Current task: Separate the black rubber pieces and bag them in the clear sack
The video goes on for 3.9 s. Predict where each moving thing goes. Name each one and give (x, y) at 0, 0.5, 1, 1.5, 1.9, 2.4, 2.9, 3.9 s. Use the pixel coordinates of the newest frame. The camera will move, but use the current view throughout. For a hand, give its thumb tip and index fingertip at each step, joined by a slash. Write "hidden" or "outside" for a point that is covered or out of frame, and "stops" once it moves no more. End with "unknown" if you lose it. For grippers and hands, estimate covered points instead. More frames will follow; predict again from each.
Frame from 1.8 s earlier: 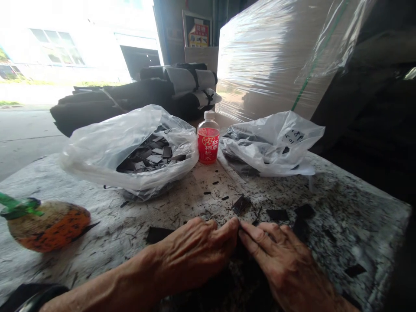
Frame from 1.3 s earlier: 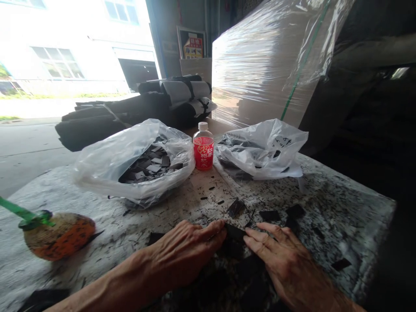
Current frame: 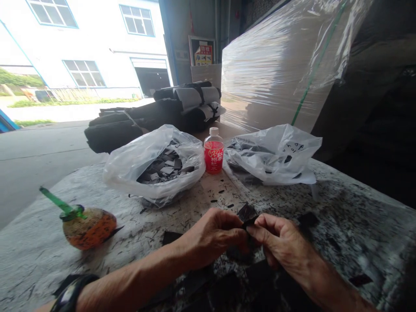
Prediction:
black rubber piece: (250, 221) (246, 209) (244, 210) stops
left hand: (249, 236)/(249, 248) (230, 218)/(227, 229) (221, 233)/(242, 222) (221, 233)/(240, 221) unknown
right hand: (245, 226)/(253, 238) (251, 205)/(253, 206) (248, 207)/(249, 208) (248, 206)/(249, 209) (249, 203)/(251, 209) (250, 203)/(252, 208) (249, 201)/(250, 207) (249, 204)/(245, 205)

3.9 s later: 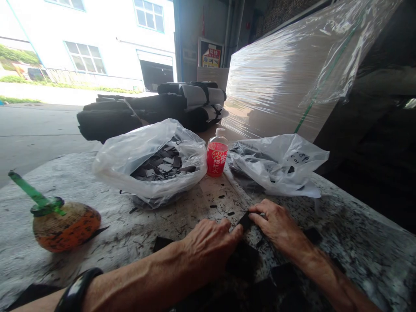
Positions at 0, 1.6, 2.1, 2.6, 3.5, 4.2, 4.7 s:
black rubber piece: (246, 221) (244, 246) stops

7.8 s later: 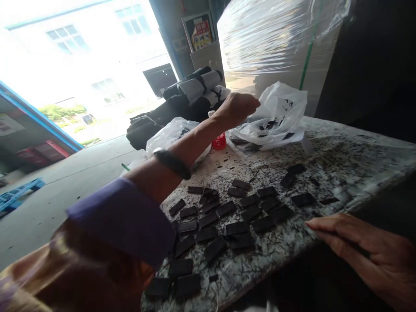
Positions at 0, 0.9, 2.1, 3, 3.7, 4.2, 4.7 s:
black rubber piece: hidden (141, 306) (107, 303) outside (118, 302) outside outside
left hand: (258, 109)/(261, 108) outside (106, 311)/(113, 283) outside/(102, 301) (106, 305)/(117, 306) outside outside
right hand: (328, 233)/(310, 225) outside/(154, 310) (124, 290)/(124, 285) (122, 304)/(131, 269) (121, 300)/(134, 277) unknown

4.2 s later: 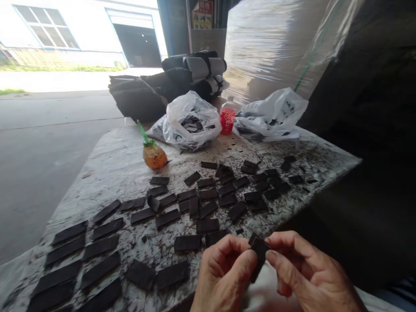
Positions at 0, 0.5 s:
black rubber piece: (258, 251) (288, 256)
left hand: (254, 252)/(254, 264) (286, 259)/(287, 273)

